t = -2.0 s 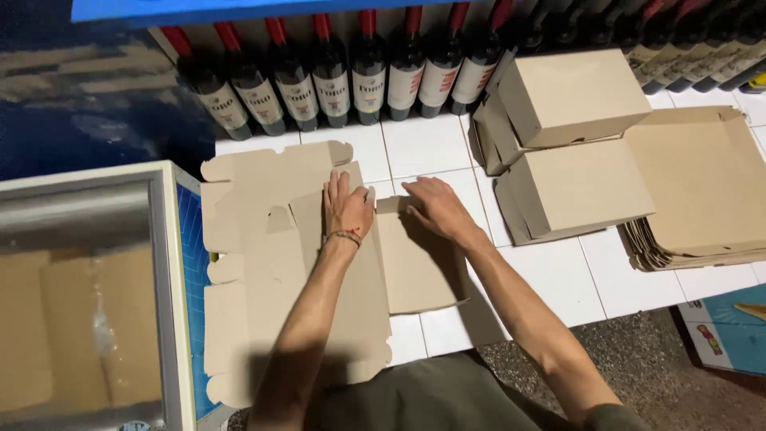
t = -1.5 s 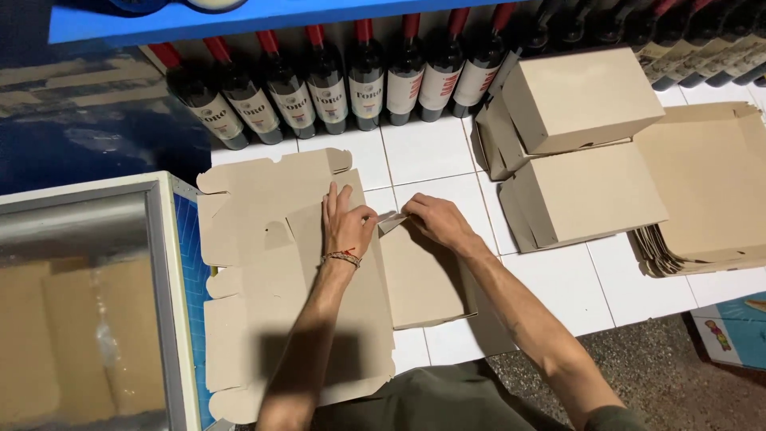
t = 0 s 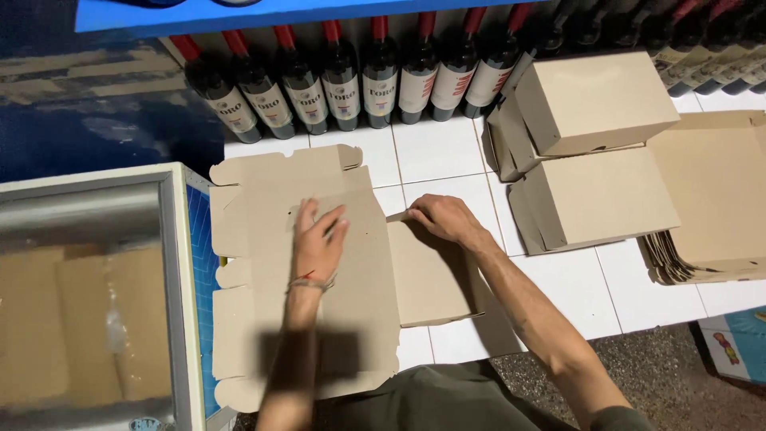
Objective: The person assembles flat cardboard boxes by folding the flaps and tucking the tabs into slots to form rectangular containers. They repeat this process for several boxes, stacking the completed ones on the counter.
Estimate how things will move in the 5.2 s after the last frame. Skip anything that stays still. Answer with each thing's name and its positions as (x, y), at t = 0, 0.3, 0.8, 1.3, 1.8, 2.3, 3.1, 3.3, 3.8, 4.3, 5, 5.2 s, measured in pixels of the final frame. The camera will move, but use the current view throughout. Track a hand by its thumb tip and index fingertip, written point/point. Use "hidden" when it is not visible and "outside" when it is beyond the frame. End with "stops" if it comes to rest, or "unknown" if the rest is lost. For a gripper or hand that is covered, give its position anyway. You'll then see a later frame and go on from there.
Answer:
brown cardboard clamshell box: (385, 271) (381, 276) (378, 281) (381, 277) (384, 272) (390, 268) (401, 272) (400, 269) (403, 267) (401, 278) (405, 283) (405, 284)
left hand: (346, 225)/(344, 209) (291, 291)/(279, 286) (287, 349)/(294, 329) (311, 360)/(320, 336) (319, 345)/(317, 339) (337, 324)/(331, 327) (350, 326)/(336, 316) (329, 282)/(300, 260) (319, 245)/(314, 237) (312, 247)/(311, 242) (333, 243)/(337, 234) (336, 241)/(339, 234)
right hand: (410, 211)/(412, 210) (417, 228)/(414, 205) (379, 383)/(368, 340) (367, 375)/(364, 352) (375, 329)/(373, 325) (383, 310)/(378, 312) (389, 334)/(383, 333) (392, 346)/(387, 347) (373, 306)/(371, 293) (343, 218)/(341, 212) (361, 233)/(357, 231) (359, 234)/(356, 232)

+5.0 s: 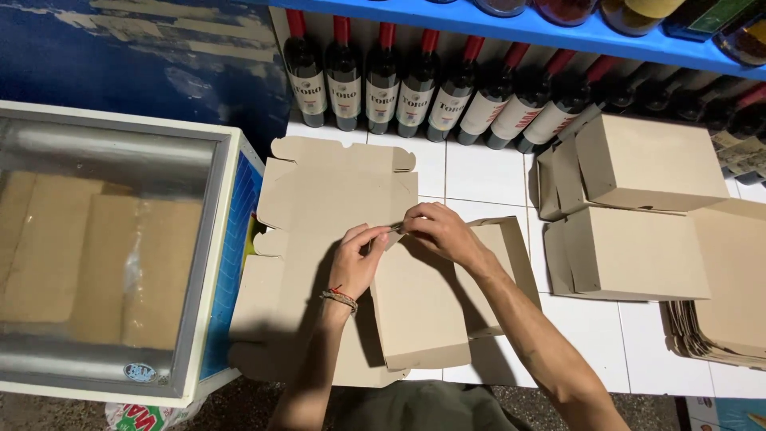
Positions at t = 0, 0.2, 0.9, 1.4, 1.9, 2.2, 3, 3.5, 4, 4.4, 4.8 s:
brown cardboard clamshell box: (443, 291) (443, 291) (449, 290) (445, 290) (448, 281) (448, 278) (433, 272) (431, 266) (429, 266) (436, 267) (494, 265)
left hand: (384, 236)/(388, 229) (387, 234)/(390, 229) (393, 239)/(366, 233) (381, 258)/(365, 261) (392, 246)/(374, 249) (425, 248)/(386, 241) (439, 244)/(391, 229) (441, 258)/(393, 238) (446, 277)/(396, 243) (438, 288)/(404, 235) (487, 322)/(530, 304)
right hand: (409, 234)/(407, 231) (408, 234)/(407, 231) (419, 231)/(409, 220) (514, 286)/(536, 280) (521, 292)/(529, 281) (493, 308)/(529, 269) (458, 351)/(476, 281) (451, 338)/(459, 282) (435, 334)/(432, 291) (475, 317)/(472, 284) (616, 326)/(562, 283)

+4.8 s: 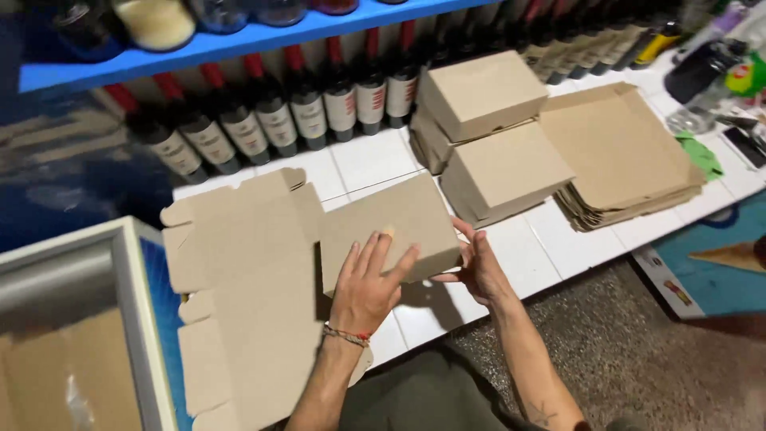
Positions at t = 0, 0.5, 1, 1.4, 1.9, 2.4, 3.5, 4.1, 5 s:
brown cardboard clamshell box: (389, 230) (512, 176) (513, 154) (519, 158) stops
stack of flat cardboard box blanks: (257, 299) (257, 299) (257, 299) (257, 299) (257, 299) (257, 299) (248, 308) (261, 253) (248, 239)
left hand: (398, 279)/(415, 246) (480, 272)/(470, 230) (506, 234)/(471, 201) (521, 208)/(480, 193) (440, 263)/(419, 252) (222, 389)/(181, 406) (267, 408)/(262, 414) (344, 315)/(359, 319) (369, 310)/(372, 312)
right hand: (483, 230)/(447, 219) (576, 195)/(580, 203) (583, 144)/(575, 146) (586, 156)/(571, 165) (612, 173)/(606, 165) (368, 312)/(369, 300) (362, 271)/(355, 257) (364, 218)/(371, 188) (390, 233)/(404, 223)

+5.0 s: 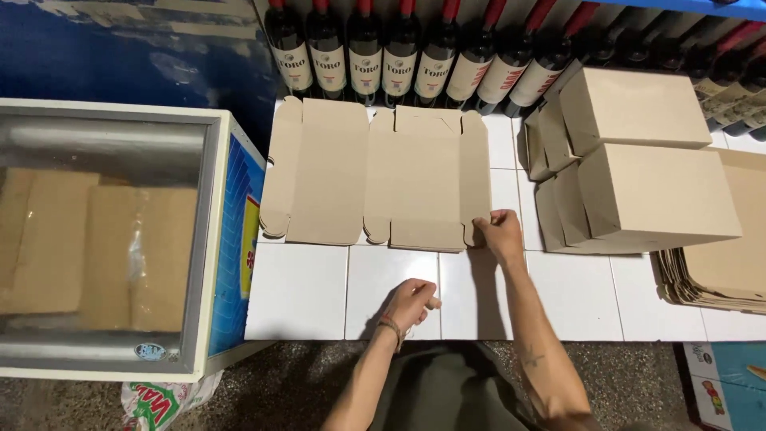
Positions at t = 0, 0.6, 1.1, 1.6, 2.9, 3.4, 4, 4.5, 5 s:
stack of flat cardboard box blanks: (376, 175) (362, 156) stops
die-cut cardboard box blank: hidden (391, 185) (414, 234) (417, 229) (437, 223) stops
left hand: (436, 285)/(433, 287) (334, 291)/(325, 285) (299, 281)/(298, 279) (313, 291)/(306, 260) (379, 283)/(377, 282) (352, 256)/(329, 242) (325, 215)/(313, 208) (311, 219)/(311, 216) (307, 221)/(307, 219)
right hand: (476, 219)/(493, 215) (489, 236)/(492, 228) (515, 270)/(517, 265) (414, 319)/(429, 279) (395, 275)/(390, 274) (395, 299)/(392, 296) (372, 264)/(374, 252) (347, 193)/(343, 184) (367, 203)/(363, 200)

